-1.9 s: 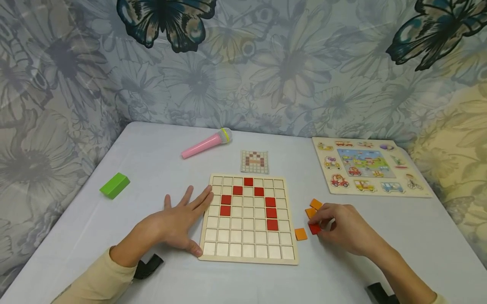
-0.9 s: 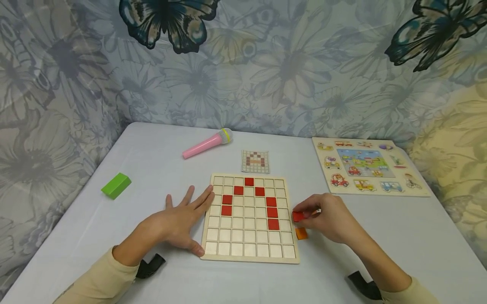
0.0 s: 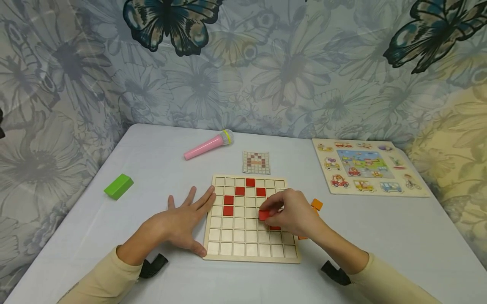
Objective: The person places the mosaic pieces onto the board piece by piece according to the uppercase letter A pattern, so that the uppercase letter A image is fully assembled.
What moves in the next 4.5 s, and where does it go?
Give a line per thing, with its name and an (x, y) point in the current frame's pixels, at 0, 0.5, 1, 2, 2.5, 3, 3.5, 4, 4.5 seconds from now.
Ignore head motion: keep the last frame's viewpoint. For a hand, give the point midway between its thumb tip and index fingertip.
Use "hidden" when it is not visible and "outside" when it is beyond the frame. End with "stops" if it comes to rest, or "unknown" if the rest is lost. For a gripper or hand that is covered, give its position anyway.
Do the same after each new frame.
red square mosaic tile: (263, 215) (246, 218) (236, 221) (227, 222) stops
right hand: (270, 219) (252, 222) (243, 224) (234, 225) (234, 225) (236, 225) (246, 220) (273, 212) (302, 200)

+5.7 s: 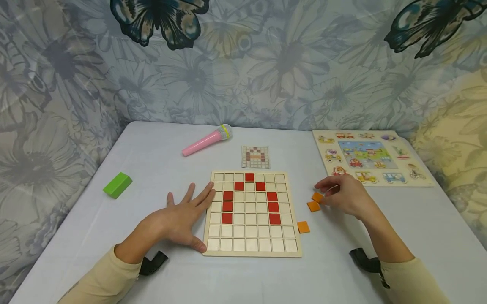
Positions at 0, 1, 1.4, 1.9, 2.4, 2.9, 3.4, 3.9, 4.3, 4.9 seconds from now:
orange square mosaic tile: (318, 198) (319, 198) (319, 197) (314, 193) (300, 192) (282, 195) (261, 200) (246, 205) (241, 206) (239, 207)
right hand: (325, 197) (325, 200) (326, 199) (319, 194) (305, 194) (288, 196) (267, 202) (252, 208) (247, 209) (246, 209)

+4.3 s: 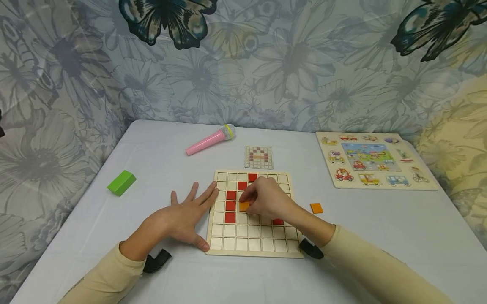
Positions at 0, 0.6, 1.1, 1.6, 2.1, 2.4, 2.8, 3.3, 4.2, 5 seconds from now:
right hand: (251, 209) (249, 209) (248, 210) (259, 205) (287, 199) (304, 201) (314, 204) (324, 207) (324, 211) (321, 209)

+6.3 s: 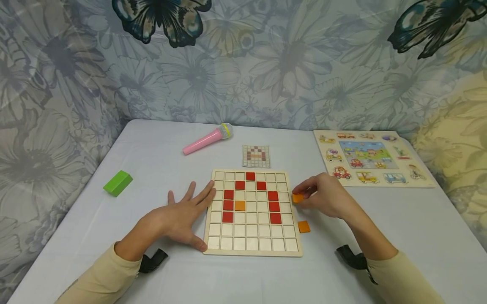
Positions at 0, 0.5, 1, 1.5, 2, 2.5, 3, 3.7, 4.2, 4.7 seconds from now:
orange square mosaic tile: (298, 198) (284, 196) (271, 197) (261, 202) (254, 205) stops
right hand: (303, 201) (289, 198) (278, 199) (267, 206) (262, 208) (260, 208) (260, 208) (260, 208) (259, 208) (266, 206)

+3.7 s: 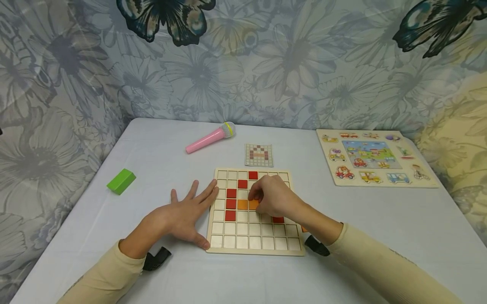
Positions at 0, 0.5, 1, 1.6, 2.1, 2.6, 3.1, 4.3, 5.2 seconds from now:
orange square mosaic tile: (304, 230) (304, 230) (304, 230) (304, 230) (304, 230) (306, 226) (307, 225) (311, 219) (296, 207)
right hand: (263, 207) (261, 207) (269, 205) (296, 212) (312, 221) (313, 229) (313, 229) (318, 222) (301, 210)

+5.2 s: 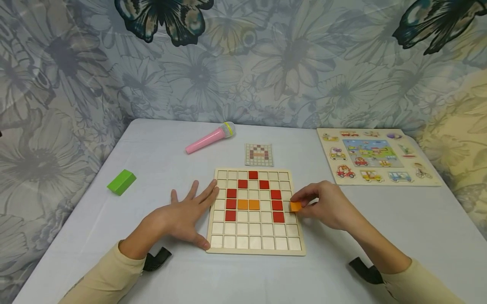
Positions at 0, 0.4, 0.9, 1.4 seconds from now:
orange square mosaic tile: (296, 206) (287, 203) (274, 204) (268, 205)
right hand: (302, 209) (293, 206) (280, 206) (275, 207)

